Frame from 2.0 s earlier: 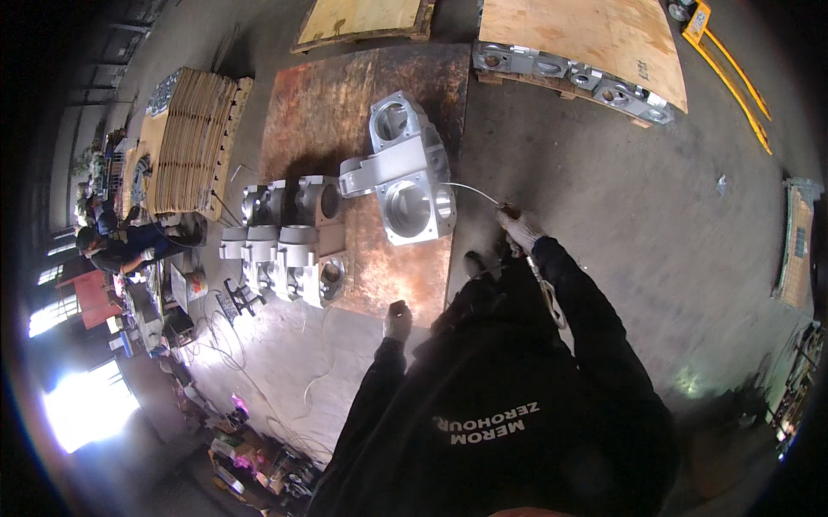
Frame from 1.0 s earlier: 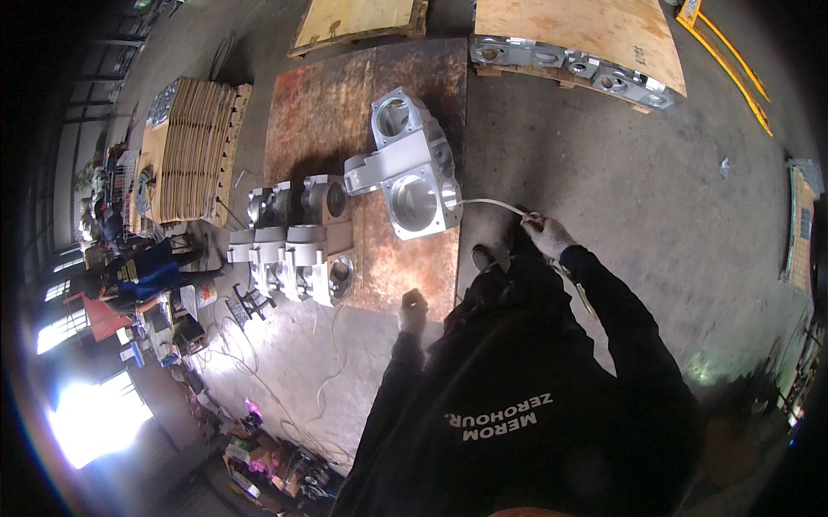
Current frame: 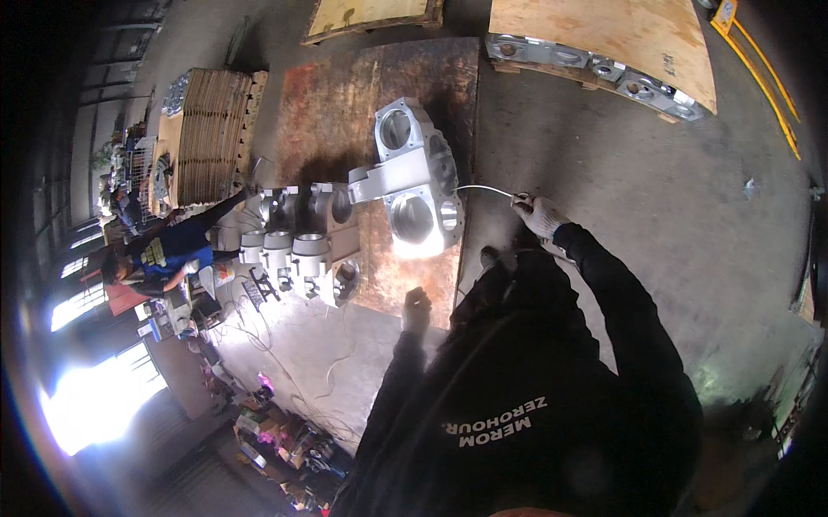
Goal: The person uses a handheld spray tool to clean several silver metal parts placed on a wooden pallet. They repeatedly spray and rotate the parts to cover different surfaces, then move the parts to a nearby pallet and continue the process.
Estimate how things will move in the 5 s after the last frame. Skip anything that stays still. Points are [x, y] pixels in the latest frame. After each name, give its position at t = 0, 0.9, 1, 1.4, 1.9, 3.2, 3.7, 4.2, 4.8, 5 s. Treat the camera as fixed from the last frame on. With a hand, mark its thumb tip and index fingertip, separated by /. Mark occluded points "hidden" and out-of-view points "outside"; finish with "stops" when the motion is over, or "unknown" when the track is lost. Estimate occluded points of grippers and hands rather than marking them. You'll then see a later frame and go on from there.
orange air blow gun with long nozzle: [519, 199] [535, 122] [504, 121] [436, 98] [500, 60] [503, 127] [489, 156] [577, 154] [596, 90] [595, 75]
silver metal housing casting: [410, 176] [410, 176] [410, 176] [398, 181] [409, 168] [411, 168] [410, 174] [421, 165] [414, 152] [405, 147]
left hand: [427, 298]/[422, 290] [400, 237]/[405, 238] [386, 227]/[391, 231] [357, 207]/[368, 191] [372, 185]/[379, 180] [382, 160]/[380, 159] [385, 172]/[384, 171] [404, 166]/[398, 164] [405, 161]/[419, 158] [387, 166]/[406, 158]
right hand: [516, 200]/[518, 198] [529, 136]/[529, 132] [503, 126]/[503, 117] [442, 98]/[451, 76] [503, 66]/[501, 61] [516, 123]/[490, 118] [496, 149]/[476, 141] [581, 160]/[573, 148] [594, 107]/[590, 104] [591, 84]/[589, 85]

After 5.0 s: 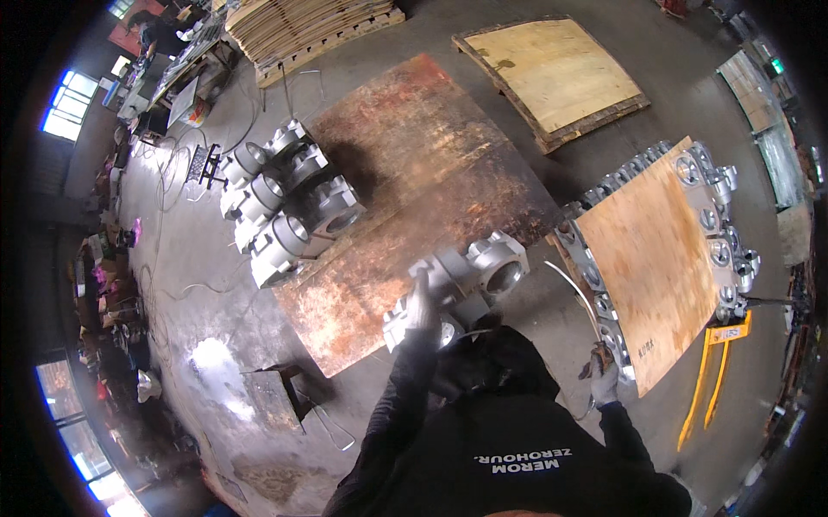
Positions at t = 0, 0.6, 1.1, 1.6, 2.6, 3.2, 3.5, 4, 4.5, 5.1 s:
orange air blow gun with long nozzle: [602, 352] [597, 301] [602, 239] [599, 282] [609, 308] [628, 257] [603, 224] [480, 269] [482, 325] [512, 283]
silver metal housing casting: [457, 287] [470, 254] [416, 86] [371, 77] [380, 87] stops
left hand: [425, 272]/[439, 272] [439, 244]/[446, 255] [387, 83]/[377, 80] [354, 79]/[355, 79] [433, 243]/[414, 235] [518, 268]/[521, 241] [557, 254]/[560, 245] [518, 284]/[514, 283] [500, 342]/[501, 350] [531, 321]/[522, 327]
right hand: [593, 355]/[591, 351] [593, 302]/[591, 297] [600, 246]/[597, 243] [597, 286]/[595, 284] [601, 304]/[601, 299] [618, 270]/[621, 259] [596, 233]/[597, 219] [639, 273]/[641, 268] [678, 251]/[675, 255] [718, 196]/[712, 194]

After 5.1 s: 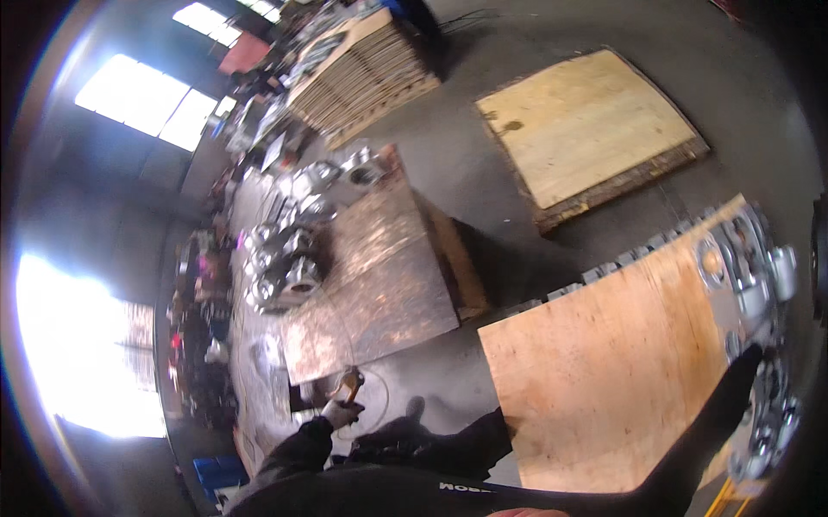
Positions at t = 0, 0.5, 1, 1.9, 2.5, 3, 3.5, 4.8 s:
orange air blow gun with long nozzle: [352, 380] [361, 385] [365, 413] [353, 456] [357, 480] [337, 441] [345, 418] hidden
silver metal housing casting: [731, 300] [701, 313] [586, 419] [365, 384] [279, 370] stops
left hand: [352, 415]/[350, 417] [365, 415]/[362, 419] [369, 442]/[364, 448] [362, 465]/[369, 471] [369, 481]/[375, 482] [353, 456]/[358, 452] [356, 443]/[356, 443] outside
right hand: [751, 293]/[745, 288] [735, 319]/[735, 306] [635, 456]/[629, 439] [342, 381]/[360, 373] [265, 378]/[273, 371] [335, 356]/[339, 355] [534, 477]/[529, 478] outside

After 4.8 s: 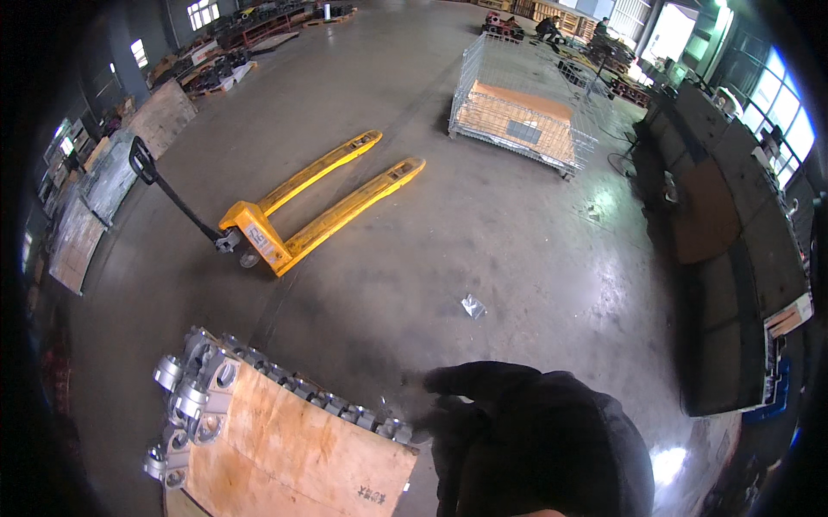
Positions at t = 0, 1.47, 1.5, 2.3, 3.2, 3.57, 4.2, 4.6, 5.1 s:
orange air blow gun with long nozzle: hidden [466, 430] [468, 428] [504, 419] [568, 473] [565, 504] outside outside outside
silver metal housing casting: [202, 416] [203, 413] [204, 413] [282, 399] [393, 463] outside outside outside outside
left hand: [404, 491]/[404, 494] [450, 413]/[453, 409] [451, 412]/[454, 408] [483, 410]/[483, 408] [559, 462]/[559, 456] [559, 492]/[560, 487] outside outside outside
right hand: [401, 389]/[406, 386] [188, 388]/[197, 400] [189, 389]/[199, 402] [239, 384]/[253, 401] [339, 440]/[348, 456] outside outside outside outside

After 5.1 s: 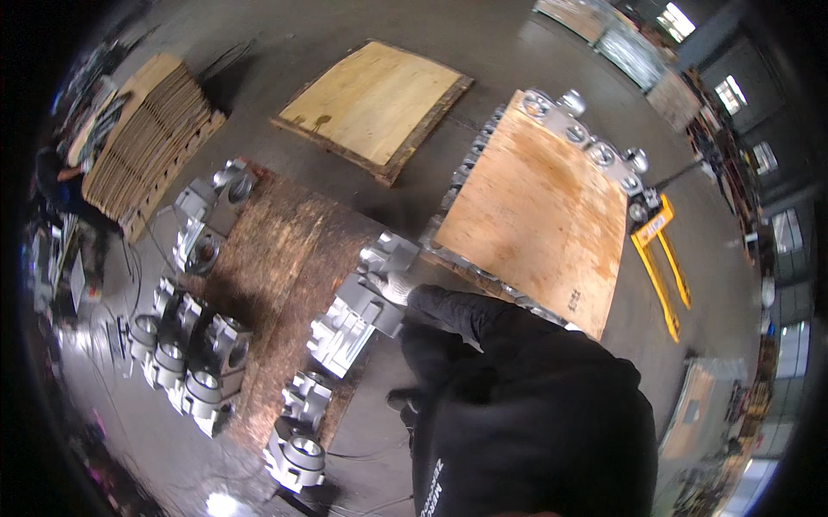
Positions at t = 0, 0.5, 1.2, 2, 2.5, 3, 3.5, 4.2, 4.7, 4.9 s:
orange air blow gun with long nozzle: [405, 494] [328, 493] [417, 446] [403, 457] [399, 470] [391, 516] [373, 507] outside outside outside
left hand: [380, 456]/[380, 458] [351, 456]/[349, 454] [441, 466]/[428, 450] [298, 481]/[277, 469] outside/[303, 513] outside outside [258, 506]/[254, 499] [281, 467]/[271, 448] [305, 455]/[285, 425]
right hand: [370, 277]/[377, 273] [368, 486]/[353, 470] [429, 471]/[427, 457] [405, 465]/[410, 455] [398, 476]/[409, 471] outside [370, 514]/[376, 508] outside outside outside

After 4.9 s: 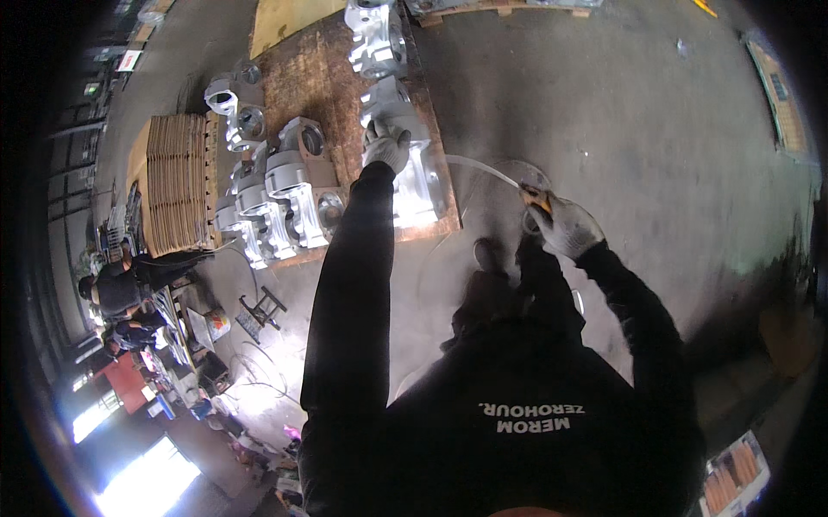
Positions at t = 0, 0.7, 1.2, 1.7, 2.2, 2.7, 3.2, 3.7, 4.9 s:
orange air blow gun with long nozzle: [532, 195] [525, 241] [521, 234] [517, 239] [522, 227] [532, 226] [511, 190] [503, 189] [510, 195]
left hand: [406, 133]/[372, 119] [385, 144]/[361, 127] [403, 136]/[367, 120] [398, 143]/[374, 132] [407, 137]/[376, 115] [400, 143]/[366, 123] [404, 143]/[372, 120] [399, 144]/[363, 124] [391, 155]/[359, 132]
right hand: [530, 231]/[535, 216] [524, 246]/[521, 242] [514, 237]/[515, 250] [513, 241]/[513, 243] [521, 230]/[524, 237] [532, 222]/[527, 233] [511, 189]/[507, 208] [501, 192]/[500, 205] [510, 197]/[507, 192]

